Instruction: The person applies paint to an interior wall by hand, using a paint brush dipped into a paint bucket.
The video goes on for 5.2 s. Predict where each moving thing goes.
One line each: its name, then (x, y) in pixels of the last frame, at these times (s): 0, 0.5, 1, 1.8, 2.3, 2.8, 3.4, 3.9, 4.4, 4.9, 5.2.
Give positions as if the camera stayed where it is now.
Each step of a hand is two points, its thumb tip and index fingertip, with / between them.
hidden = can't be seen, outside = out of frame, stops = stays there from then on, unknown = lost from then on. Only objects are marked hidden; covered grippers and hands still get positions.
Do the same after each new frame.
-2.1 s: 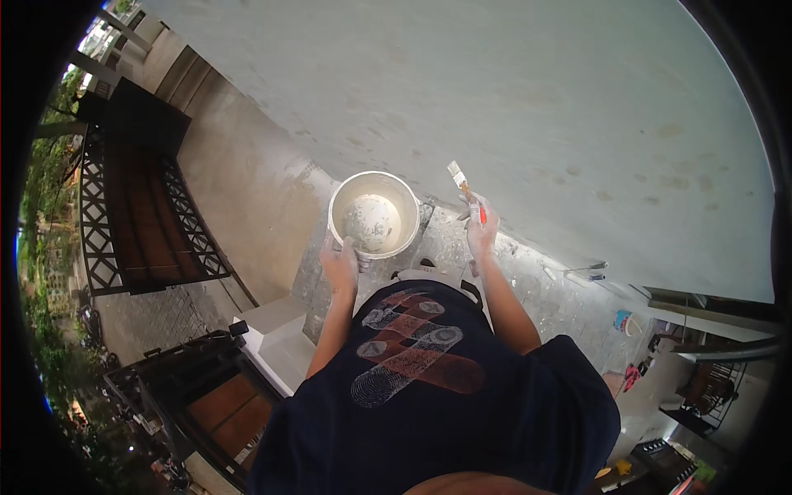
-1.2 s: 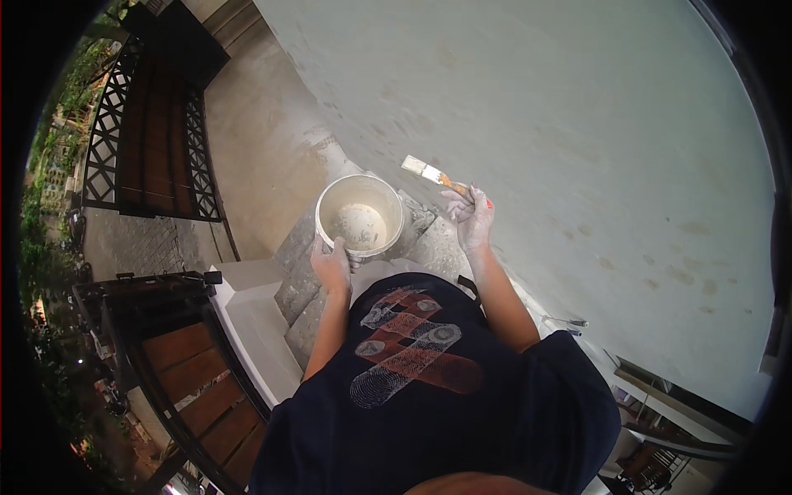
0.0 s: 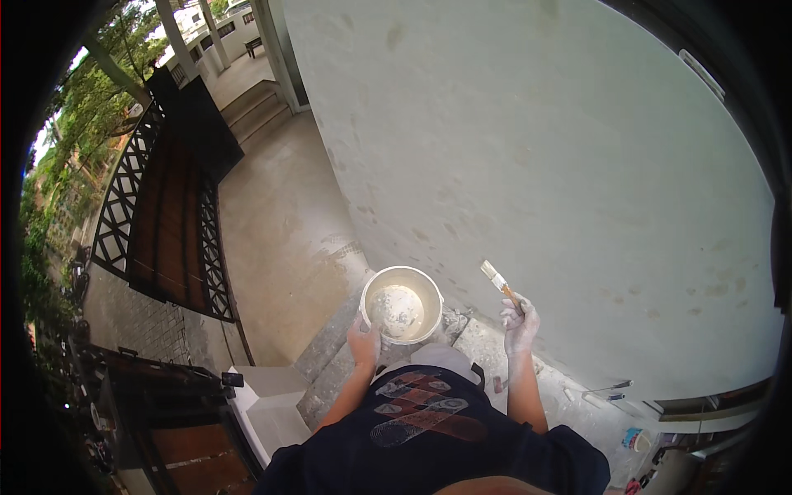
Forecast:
white paint bucket: (402, 306) (365, 306) (377, 292) (384, 292) (382, 293) (382, 300) (377, 309) (380, 308) (383, 307) (386, 307) (391, 308)
paint brush with red-tipped handle: (506, 290) (476, 148) (468, 72) (474, 91) (426, 207) (429, 224) outside (454, 1) (447, 12) (463, 25) outside
left hand: (374, 325)/(363, 317) (342, 326)/(332, 313) (353, 312)/(346, 302) (360, 307)/(353, 298) (361, 308)/(355, 298) (361, 315)/(356, 304) (359, 324)/(351, 313) (362, 324)/(353, 312) (366, 324)/(356, 312) (370, 325)/(361, 313) (372, 323)/(364, 311)
right hand: (525, 301)/(514, 294) (473, 176)/(474, 154) (463, 97)/(465, 71) (461, 114)/(477, 101) (424, 206)/(428, 211) (431, 224)/(429, 232) (448, 10)/outside (456, 19)/(456, 8) (448, 27)/(455, 23) (467, 38)/(475, 36) (495, 4)/(499, 0)

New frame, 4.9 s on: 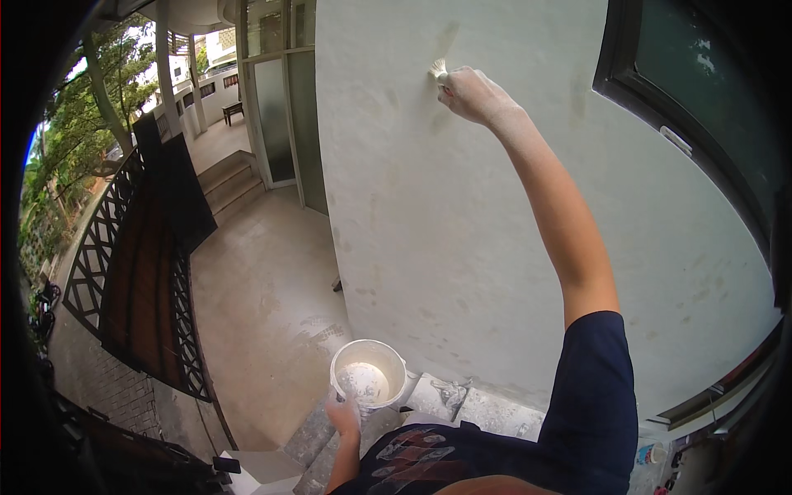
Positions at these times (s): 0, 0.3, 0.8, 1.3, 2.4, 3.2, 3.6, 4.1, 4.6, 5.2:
white paint bucket: (368, 374) (373, 374) (378, 376) (380, 376) (402, 379) (408, 376) (412, 393) (421, 402) (425, 401) (427, 399)
paint brush with red-tipped handle: (443, 80) (478, 40) (495, 48) (521, 50) (508, 83) (481, 367) (432, 411) (394, 399) (398, 391) (424, 409)
left hand: (352, 393)/(341, 382) (354, 391)/(344, 380) (361, 394)/(350, 383) (364, 394)/(353, 382) (384, 396)/(374, 387) (393, 408)/(376, 394) (388, 423)/(364, 407) (394, 433)/(371, 417) (395, 426)/(377, 406) (398, 421)/(380, 401)
right hand: (447, 94)/(454, 92) (475, 58)/(479, 55) (501, 49)/(491, 49) (535, 50)/(523, 56) (513, 90)/(516, 88) (494, 373)/(486, 365) (447, 422)/(440, 407) (403, 409)/(400, 397) (409, 403)/(404, 392) (430, 413)/(426, 409)

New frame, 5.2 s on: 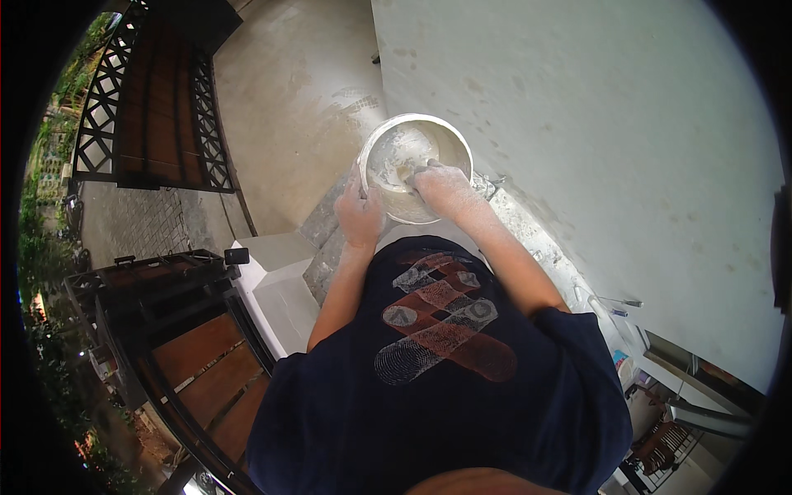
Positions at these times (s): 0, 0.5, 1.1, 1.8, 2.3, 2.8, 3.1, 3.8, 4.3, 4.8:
white paint bucket: (416, 168) (415, 166) (417, 161) (395, 150) (387, 153) (390, 147) (388, 137) (377, 107) (410, 84) (389, 113)
paint brush with red-tipped handle: (413, 183) (394, 186) (402, 174) (431, 145) (443, 144) (440, 135) (431, 122) (418, 81) (452, 98) (411, 121)
left hand: (373, 189)/(357, 160) (376, 188)/(360, 159) (374, 183)/(359, 155) (363, 174)/(347, 157) (368, 184)/(364, 174) (362, 173)/(351, 158) (367, 160)/(355, 149) (358, 125)/(349, 120) (390, 99)/(380, 76) (371, 116)/(368, 92)
right hand: (419, 190)/(417, 185) (410, 189)/(410, 185) (410, 181)/(414, 176) (455, 140)/(444, 143) (482, 141)/(468, 146) (487, 131)/(452, 134) (473, 119)/(443, 123) (456, 77)/(430, 79) (486, 111)/(467, 102) (439, 135)/(421, 131)

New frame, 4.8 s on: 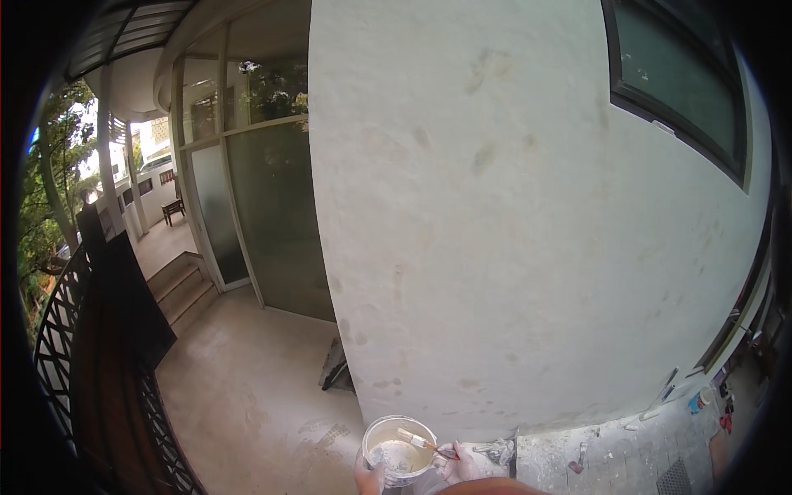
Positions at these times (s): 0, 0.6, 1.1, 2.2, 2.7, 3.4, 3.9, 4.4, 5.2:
white paint bucket: (400, 448) (388, 453) (378, 464) (355, 424) (348, 416) (347, 420) (350, 417) (351, 416) (356, 413)
paint brush with red-tipped handle: (427, 445) (419, 460) (405, 466) (346, 96) (345, 103) (349, 93) (350, 113) (353, 203) (339, 181)
left hand: (383, 457)/(367, 436) (377, 476)/(353, 455) (366, 486)/(343, 470) (348, 449)/(324, 440) (341, 439)/(319, 427) (339, 440)/(317, 431) (341, 437)/(322, 427) stops
right hand: (458, 442)/(442, 449) (445, 459)/(422, 458) (434, 458)/(409, 463) (350, 104)/(342, 90) (351, 117)/(344, 104) (355, 104)/(348, 91) (357, 124)/(349, 116) (366, 210)/(358, 205) (349, 192)/(348, 188)

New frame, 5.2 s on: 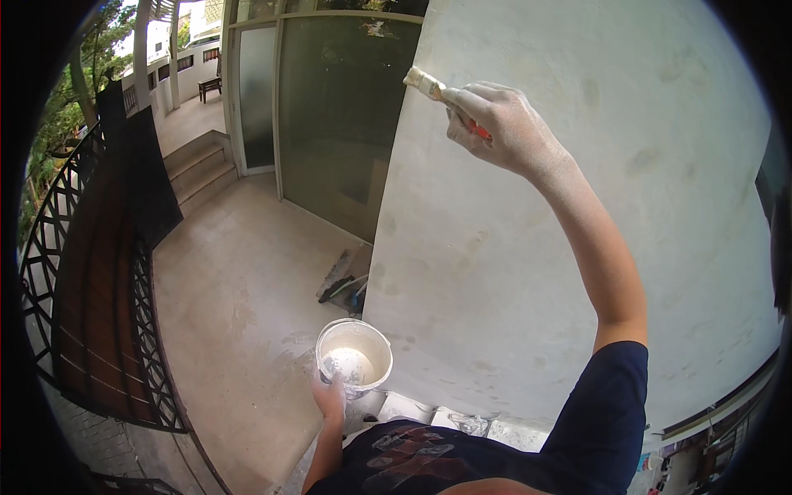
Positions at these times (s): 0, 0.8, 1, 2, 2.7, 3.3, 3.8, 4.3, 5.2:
paint brush with red-tipped handle: (447, 99) (474, 28) (477, 24) (444, 128) (433, 136) (418, 159) (417, 156) (417, 143) (438, 216)
right hand: (454, 117)/(456, 112) (482, 52)/(478, 42) (476, 51)/(477, 41) (449, 150)/(453, 136) (435, 163)/(441, 144) (431, 180)/(429, 170) (424, 180)/(434, 171) (426, 168)/(428, 159) (459, 248)/(443, 220)

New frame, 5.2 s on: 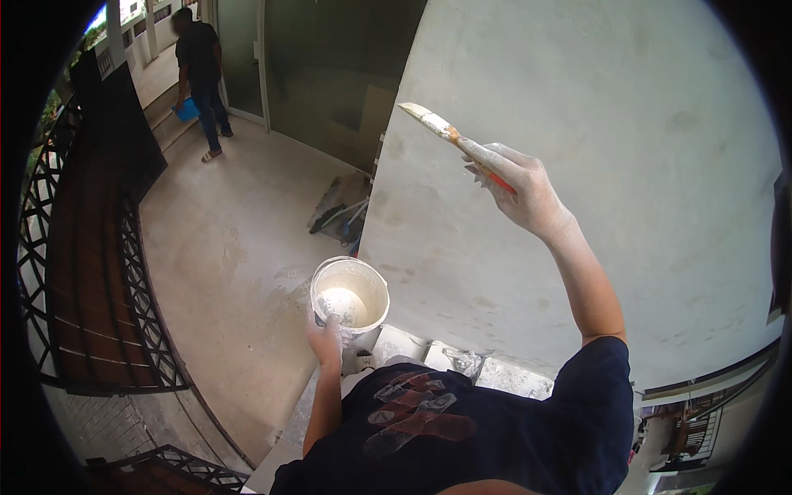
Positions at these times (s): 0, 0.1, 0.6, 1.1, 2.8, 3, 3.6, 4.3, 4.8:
paint brush with red-tipped handle: (455, 137) (462, 126) (491, 36) outside (474, 101) outside outside outside outside
left hand: (332, 317)/(317, 298) (332, 317)/(317, 298) (337, 309)/(326, 287) (340, 310)/(328, 285) (329, 297)/(318, 280) (330, 294)/(323, 275) (333, 293)/(322, 277) (332, 291)/(322, 277) (333, 295)/(327, 283)
right hand: (477, 174)/(462, 142) (479, 164)/(468, 131) (501, 70)/(503, 38) (474, 27)/outside (478, 148)/(490, 116) (459, 43)/(473, 1) (426, 31)/(423, 2) (406, 20)/outside (383, 14)/(404, 12)

